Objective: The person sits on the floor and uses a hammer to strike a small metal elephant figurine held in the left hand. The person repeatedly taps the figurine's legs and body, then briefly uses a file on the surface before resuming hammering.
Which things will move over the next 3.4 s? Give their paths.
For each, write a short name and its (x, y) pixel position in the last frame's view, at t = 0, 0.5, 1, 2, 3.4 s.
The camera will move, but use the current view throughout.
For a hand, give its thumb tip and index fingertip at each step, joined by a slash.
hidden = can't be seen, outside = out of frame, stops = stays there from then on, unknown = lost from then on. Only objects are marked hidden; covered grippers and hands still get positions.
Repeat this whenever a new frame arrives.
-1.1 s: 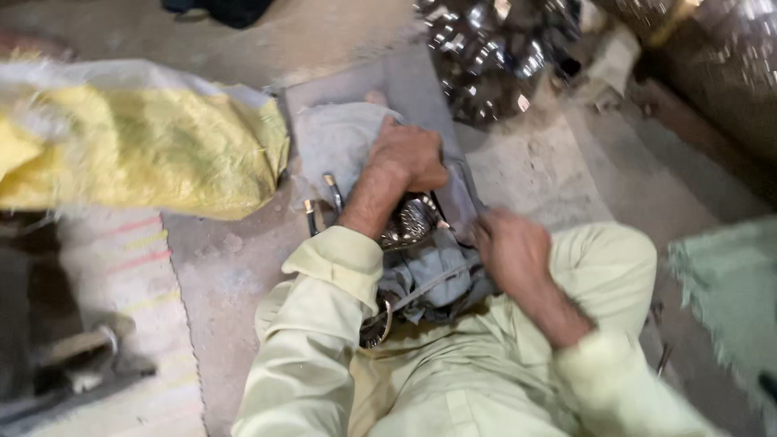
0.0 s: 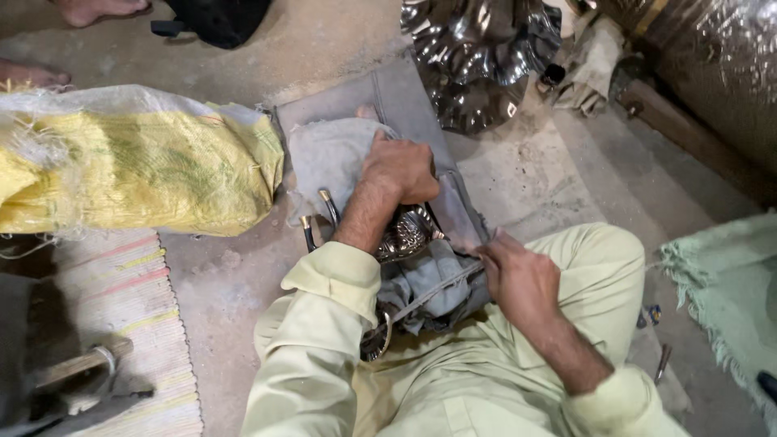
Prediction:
ornate metal animal figurine: (403, 237) (403, 236) (390, 235) (391, 215) (394, 206)
flat gray abrasive block: (460, 214) (453, 210) (449, 207) (511, 193) (508, 206)
left hand: (425, 180)/(416, 174) (426, 183)/(421, 173) (435, 163)/(446, 141) (398, 242)/(374, 192) (339, 164)/(296, 142)
right hand: (476, 243)/(476, 240) (463, 217)/(460, 211) (441, 231)/(464, 189) (498, 191)/(520, 188) (493, 225)/(476, 228)

